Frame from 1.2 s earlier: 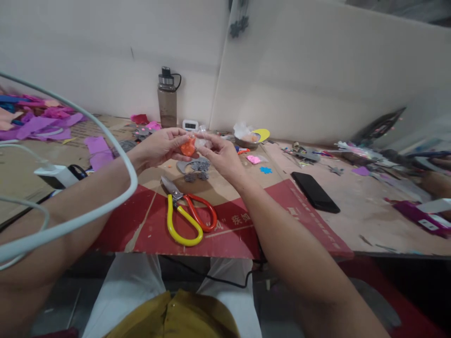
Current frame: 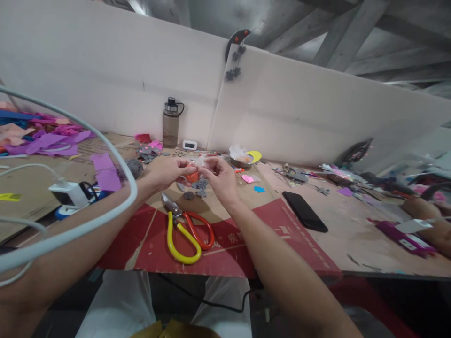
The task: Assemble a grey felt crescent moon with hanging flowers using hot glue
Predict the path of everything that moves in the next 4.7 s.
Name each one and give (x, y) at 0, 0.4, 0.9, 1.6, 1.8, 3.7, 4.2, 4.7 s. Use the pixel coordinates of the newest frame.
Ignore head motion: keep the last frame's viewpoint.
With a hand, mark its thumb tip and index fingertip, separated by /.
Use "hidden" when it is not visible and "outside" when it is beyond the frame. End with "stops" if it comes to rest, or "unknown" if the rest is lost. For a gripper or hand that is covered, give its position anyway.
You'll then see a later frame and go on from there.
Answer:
small clear bag of orange beads: (192, 175) (196, 177) (195, 178) (193, 181) (196, 181) (171, 168) (168, 172) (170, 183)
metal dish with plastic bags and yellow crescent: (242, 159) (242, 159) (242, 159) (242, 159) (242, 159) (241, 158) (255, 143) (228, 168)
left hand: (201, 170)/(197, 174) (199, 170)/(199, 170) (198, 167)/(194, 169) (198, 168)/(193, 171) (200, 169)/(197, 172) (177, 157)/(174, 155) (178, 149)/(170, 159) (187, 157)/(183, 168)
right hand: (201, 167)/(204, 162) (202, 167)/(206, 169) (203, 168)/(207, 173) (198, 170)/(203, 174) (199, 170)/(205, 175) (254, 164)/(248, 160) (264, 148)/(260, 148) (253, 172)/(247, 172)

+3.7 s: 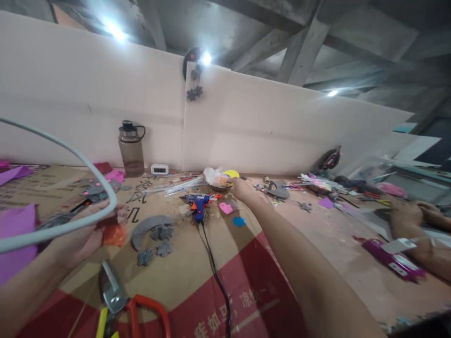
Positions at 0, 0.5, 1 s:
small clear bag of orange beads: (114, 233) (106, 245) (108, 263)
metal dish with plastic bags and yellow crescent: (220, 181) (232, 166) (200, 209)
left hand: (125, 213)/(121, 210) (124, 203)/(111, 220) (138, 213)/(135, 227)
right hand: (233, 190)/(226, 185) (242, 174)/(237, 173) (228, 220)/(219, 221)

